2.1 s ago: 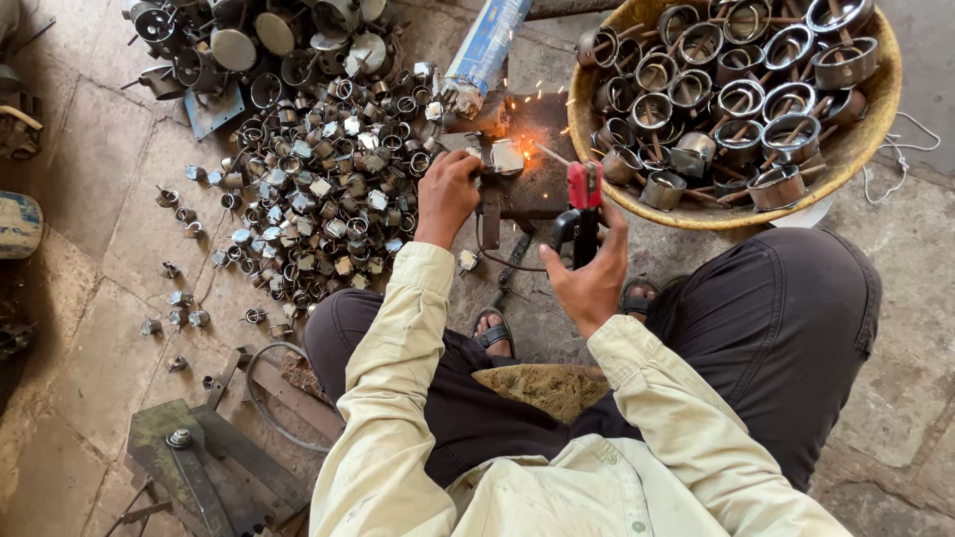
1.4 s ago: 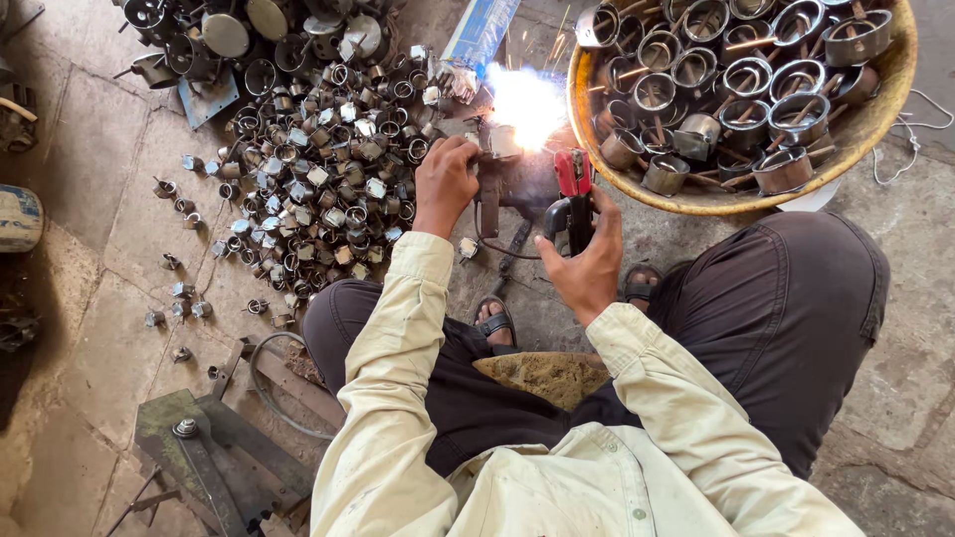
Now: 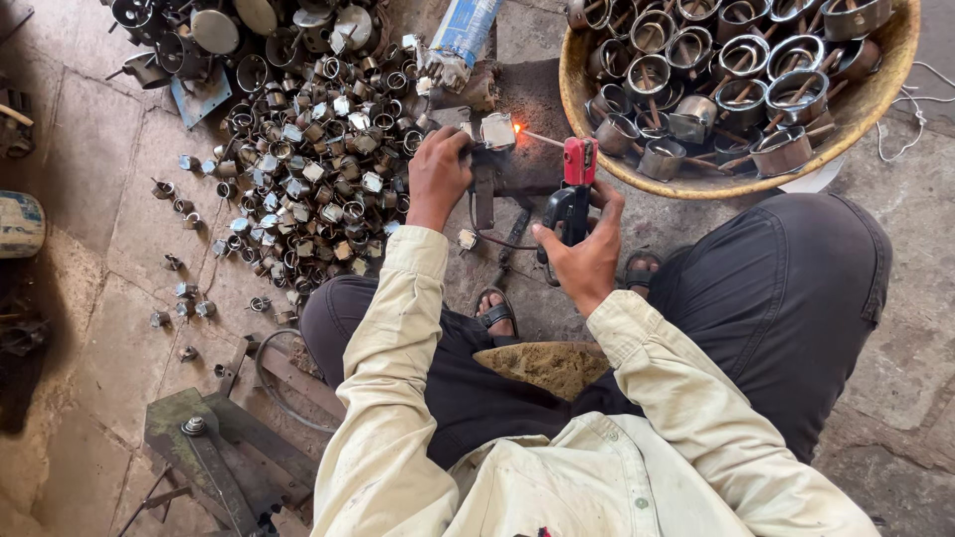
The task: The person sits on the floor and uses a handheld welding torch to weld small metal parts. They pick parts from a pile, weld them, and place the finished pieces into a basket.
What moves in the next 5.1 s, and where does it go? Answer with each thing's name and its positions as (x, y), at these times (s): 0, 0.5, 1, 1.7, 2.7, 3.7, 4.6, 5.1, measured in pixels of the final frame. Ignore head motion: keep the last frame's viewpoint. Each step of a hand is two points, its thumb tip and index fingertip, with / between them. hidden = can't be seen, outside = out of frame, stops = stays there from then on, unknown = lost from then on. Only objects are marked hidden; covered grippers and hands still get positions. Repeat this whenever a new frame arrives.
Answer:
red and black welding electrode holder: (573, 189) (574, 190) (590, 184) (585, 187) (607, 196) (698, 179) (648, 193) (620, 201)
metal ring part with square plate: (588, 10) (588, 10) (588, 10) (588, 10) (588, 10) (593, 17) (508, 166) (497, 153)
left hand: (466, 156)/(466, 143) (465, 159)/(468, 144) (466, 152)/(469, 142) (474, 151)/(473, 139) (471, 141)/(472, 128) (575, 33)/(582, 23) (493, 167)/(478, 149) (477, 167)/(473, 152)
right hand: (538, 228)/(593, 182) (539, 224)/(591, 177) (550, 218)/(610, 175) (546, 224)/(605, 175) (563, 224)/(632, 184) (638, 193)/(734, 167) (594, 218)/(677, 182) (572, 227)/(643, 189)

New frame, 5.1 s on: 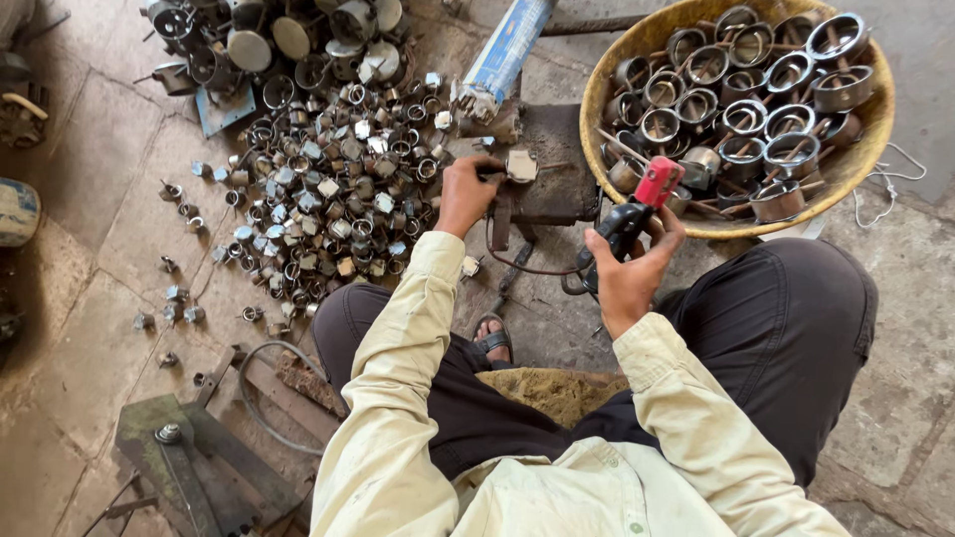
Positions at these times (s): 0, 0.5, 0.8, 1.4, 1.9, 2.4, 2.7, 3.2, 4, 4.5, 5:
red and black welding electrode holder: (636, 213) (603, 211) (596, 212) (593, 211) stops
right hand: (589, 234)/(658, 204) (562, 239)/(622, 198) (558, 240)/(616, 197) (556, 242)/(612, 200) (551, 246)/(610, 197) stops

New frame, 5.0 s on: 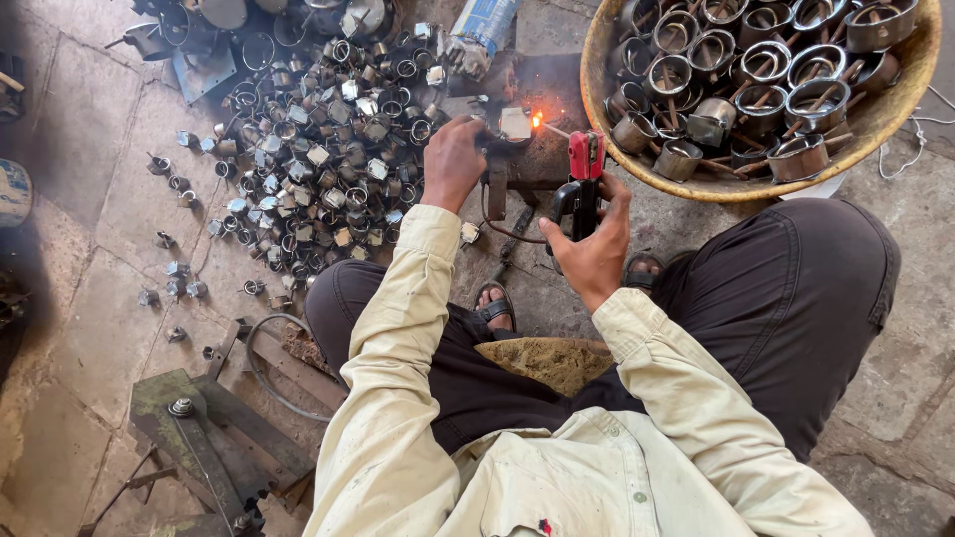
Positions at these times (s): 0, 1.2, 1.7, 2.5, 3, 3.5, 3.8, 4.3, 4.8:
red and black welding electrode holder: (583, 183) (598, 178) (606, 178) (801, 187) (858, 187) (836, 190) (815, 185) (686, 193) (670, 192)
metal ring part with square plate: (513, 124) (515, 124) (515, 129) (364, 120) hidden hidden hidden hidden hidden
metal ring part with plate and bolt: (712, 121) (712, 121) (712, 121) (712, 121) (704, 119) (698, 123) (677, 113) (556, 227) (548, 233)
left hand: (473, 146)/(483, 128) (477, 142)/(486, 131) (491, 152)/(489, 132) (648, 139)/(689, 87) (685, 139)/(723, 80) (674, 135)/(713, 86) (661, 130)/(698, 95) (552, 249)/(564, 214) (536, 254)/(542, 225)
right hand: (545, 219)/(602, 171) (556, 211)/(623, 166) (560, 206)/(630, 164) (727, 195)/(846, 181) (792, 193)/(896, 180) (774, 193)/(879, 182) (754, 190)/(853, 175) (670, 223)/(707, 172) (669, 223)/(682, 167)

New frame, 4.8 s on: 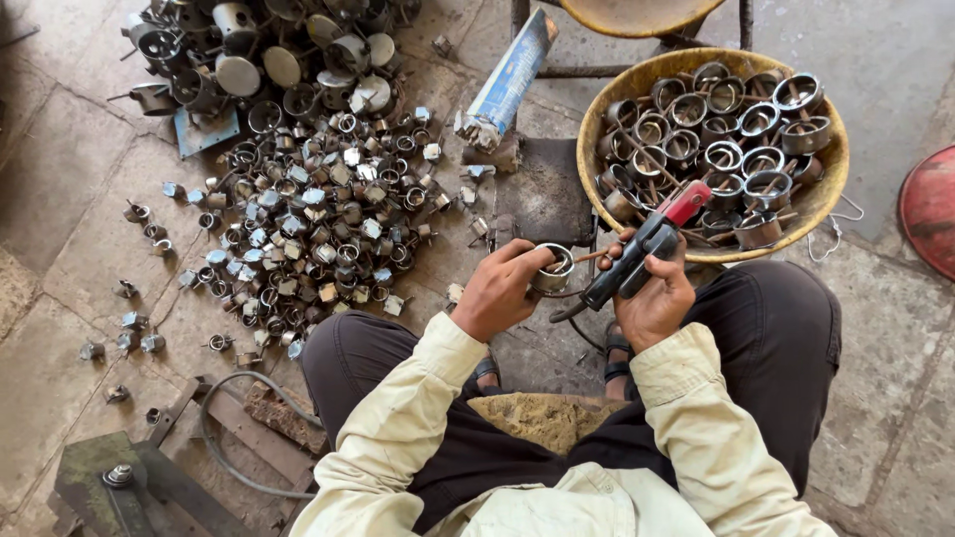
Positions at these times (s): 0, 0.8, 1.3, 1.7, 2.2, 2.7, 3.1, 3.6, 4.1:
red and black welding electrode holder: (654, 237) (656, 243) (660, 245) (667, 246) (667, 245) (658, 248) (642, 249) (607, 253) (589, 241)
metal ring part with plate and bolt: (551, 267) (549, 258) (557, 256) (557, 246) (559, 247) (562, 249) (577, 257) (513, 193) (514, 191)
left hand: (538, 285)/(549, 256) (536, 276)/(551, 245) (568, 290)/(549, 216) (573, 270)/(542, 211) (572, 271)/(541, 211) (574, 268)/(546, 218) (550, 252)/(557, 245) (495, 191)/(498, 188) (488, 206)/(489, 197)
right hand: (654, 262)/(662, 219) (686, 262)/(651, 220) (674, 266)/(651, 221) (676, 272)/(660, 220) (673, 271)/(658, 220) (658, 277)/(651, 227) (659, 258)/(637, 227) (602, 261)/(603, 242) (554, 261)/(598, 228)

